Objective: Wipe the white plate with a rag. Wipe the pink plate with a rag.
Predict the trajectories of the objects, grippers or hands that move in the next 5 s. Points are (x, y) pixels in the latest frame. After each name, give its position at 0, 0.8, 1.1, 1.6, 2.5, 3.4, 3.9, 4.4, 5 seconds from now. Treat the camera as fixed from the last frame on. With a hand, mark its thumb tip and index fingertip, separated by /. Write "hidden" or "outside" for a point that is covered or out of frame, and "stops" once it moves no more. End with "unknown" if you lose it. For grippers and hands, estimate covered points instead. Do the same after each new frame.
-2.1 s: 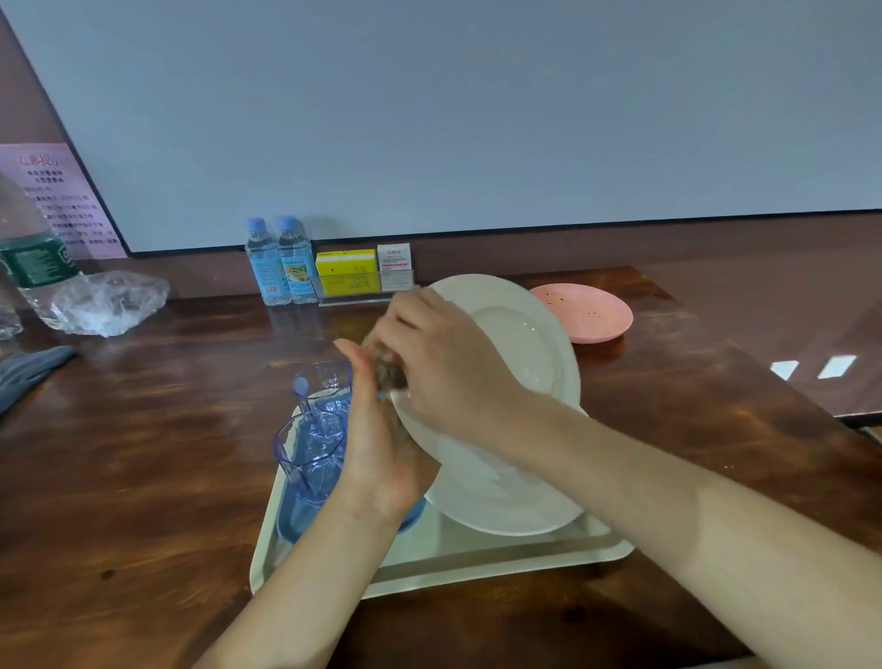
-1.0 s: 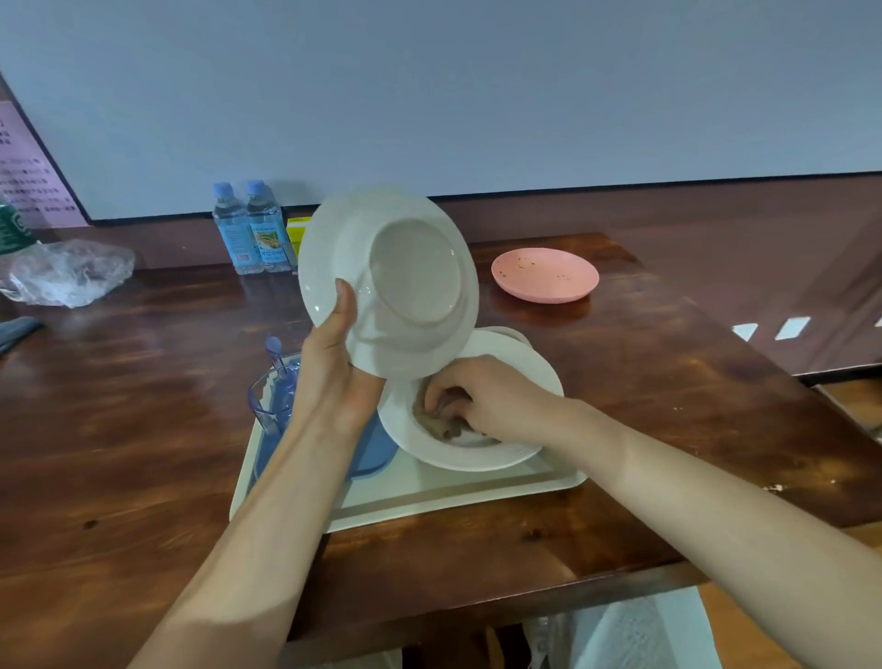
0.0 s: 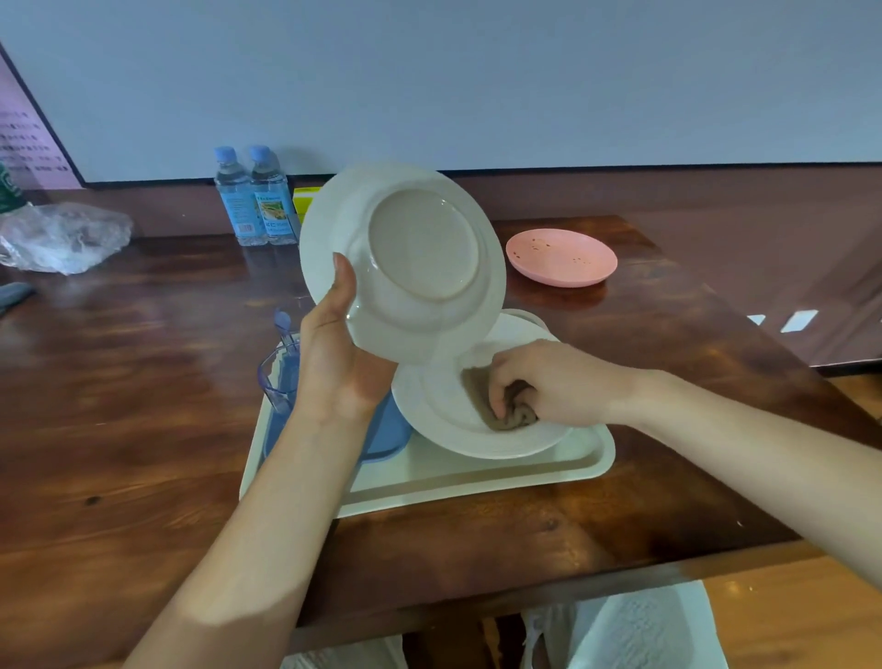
white ceramic plate: (404, 263) (422, 244) (472, 236) (484, 361) (489, 384) (490, 391) stops
brown rag: (496, 400) (474, 417) (587, 333) (633, 323) (619, 281) (635, 289) (589, 244) (596, 176) (590, 194)
pink plate: (561, 257) (561, 257) (561, 257) (561, 257) (561, 257) (584, 230) (552, 155) (560, 157) (566, 144)
left hand: (352, 260)/(397, 237) (395, 221)/(417, 225) (469, 275)/(481, 276) (455, 445)/(519, 407) (569, 403)/(550, 367) (551, 247)/(557, 237) (497, 198)/(490, 197) (507, 204)/(497, 205) (498, 186)/(496, 184)
right hand: (537, 397)/(506, 418) (498, 413)/(464, 417) (620, 334)/(598, 305) (655, 317)/(647, 289) (638, 280)/(638, 258) (651, 280)/(646, 264) (610, 235)/(594, 203) (604, 185)/(625, 139) (598, 207)/(613, 168)

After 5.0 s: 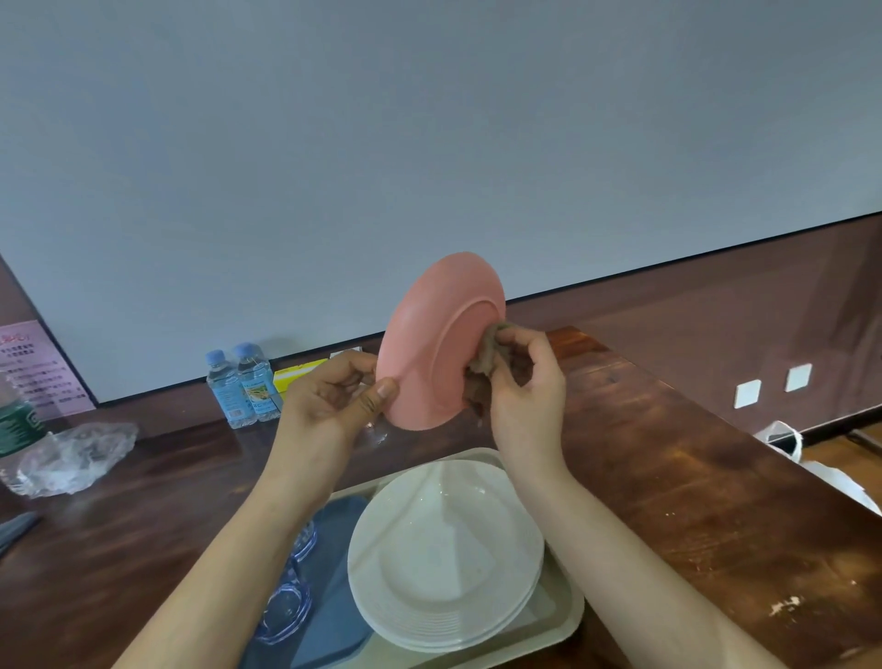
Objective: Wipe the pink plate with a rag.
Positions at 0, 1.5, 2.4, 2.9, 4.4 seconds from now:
brown rag: (487, 359) (474, 403) (410, 403) (402, 410) (413, 547)
pink plate: (440, 341) (420, 432) (412, 456) (401, 458) (396, 465)
left hand: (390, 386)/(393, 379) (355, 434)/(380, 430) (336, 442)/(376, 450) (334, 442)/(367, 448) (317, 440)/(356, 457)
right hand: (498, 366)/(497, 337) (487, 375)/(477, 406) (424, 406)/(412, 393) (425, 401)/(413, 393) (435, 531)/(411, 544)

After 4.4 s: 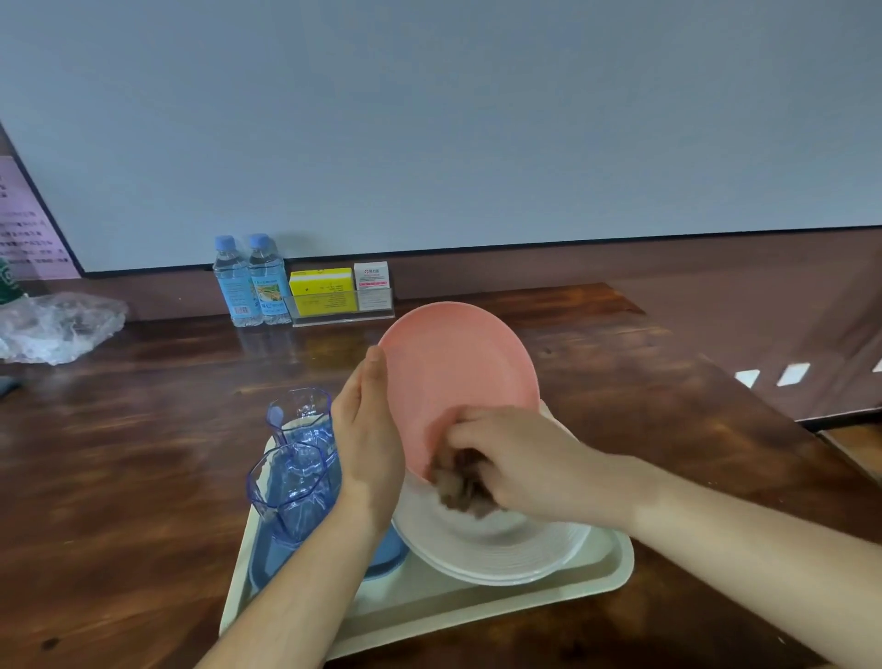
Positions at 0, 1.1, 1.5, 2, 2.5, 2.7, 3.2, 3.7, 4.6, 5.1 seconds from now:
brown rag: (462, 477) (433, 366) (450, 357) (447, 464) (562, 266) (555, 273) (463, 326) (462, 324) (479, 440) (425, 351)
pink plate: (456, 390) (460, 425) (478, 411) (470, 392) (507, 360) (502, 380) (459, 394) (439, 383) (440, 391) (461, 414)
left hand: (372, 347)/(409, 374) (396, 351)/(427, 342) (402, 367)/(425, 334) (385, 367)/(396, 334) (428, 357)/(427, 355) (446, 372)/(434, 374) (386, 360)/(436, 357) (376, 360)/(428, 353) (375, 369)/(426, 370) (344, 355)/(440, 356)
right hand: (485, 465)/(461, 474) (420, 370)/(407, 375) (473, 345)/(448, 341) (445, 449)/(426, 437) (573, 281)/(553, 262) (563, 288)/(552, 267) (474, 369)/(447, 335) (489, 361)/(450, 330) (495, 454)/(471, 427) (445, 357)/(419, 327)

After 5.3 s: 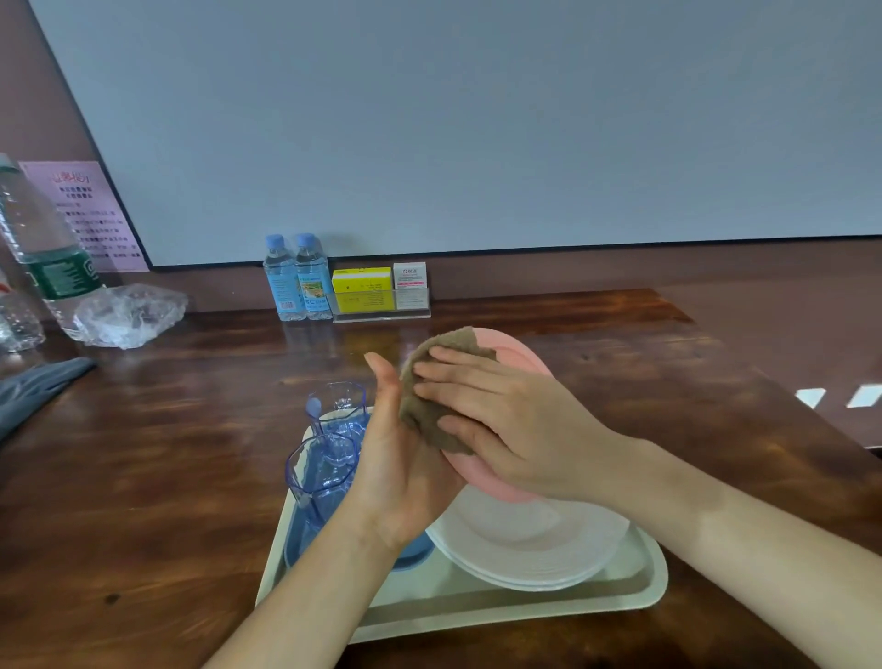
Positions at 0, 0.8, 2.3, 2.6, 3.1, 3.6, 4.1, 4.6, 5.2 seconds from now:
brown rag: (433, 386) (457, 333) (436, 355) (532, 364) (519, 545) (542, 501) (525, 568) (561, 474) (677, 388)
pink plate: (492, 411) (486, 409) (502, 401) (468, 381) (466, 381) (452, 379) (453, 375) (493, 390) (520, 432)
left hand: (385, 351)/(467, 360) (476, 440)/(472, 364) (402, 349)/(474, 354) (462, 409)/(452, 348) (486, 428)/(459, 364) (471, 421)/(440, 358) (470, 418)/(437, 360) (441, 383)/(500, 372) (534, 490)/(558, 445)
right hand: (447, 413)/(422, 382) (478, 321)/(451, 302) (457, 345)/(435, 336) (547, 362)/(528, 350) (539, 516)/(507, 532) (563, 475)/(544, 490) (543, 527)/(519, 538) (547, 437)/(542, 425) (668, 366)/(655, 349)

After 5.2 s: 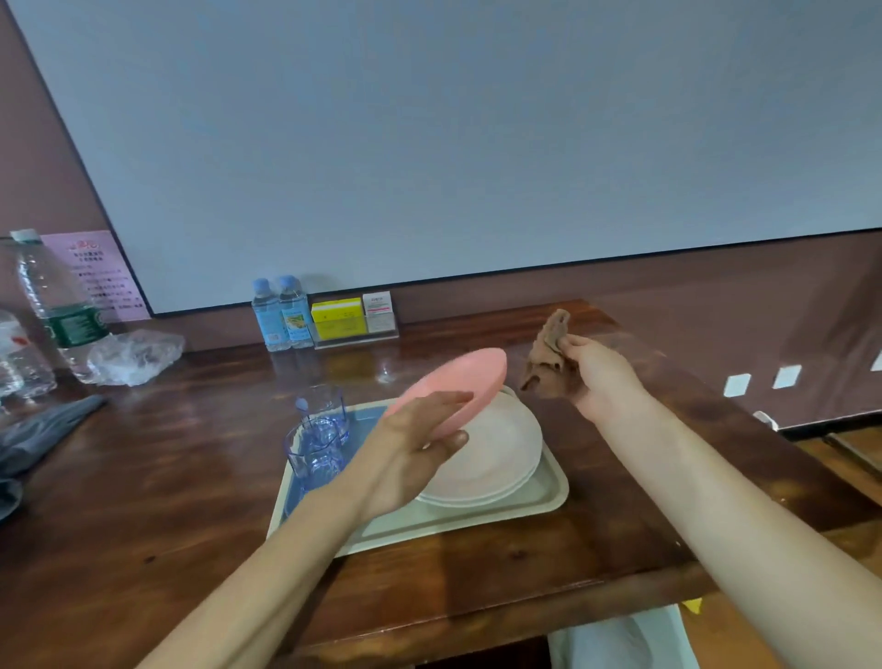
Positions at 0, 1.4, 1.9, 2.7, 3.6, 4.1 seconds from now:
brown rag: (549, 350) (455, 318) (494, 375) (601, 418) (648, 411) (648, 411)
pink plate: (449, 393) (477, 392) (443, 357) (461, 439) stops
left hand: (460, 429)/(474, 396) (472, 395)/(474, 350) (436, 381)/(433, 319) (455, 486)/(488, 464) (431, 370)/(448, 364) (431, 314)/(436, 315)
right hand: (559, 344)/(551, 333) (474, 322)/(457, 312) (513, 363)/(499, 353) (624, 390)/(623, 394) (448, 350)/(444, 343) (436, 302)/(423, 306)

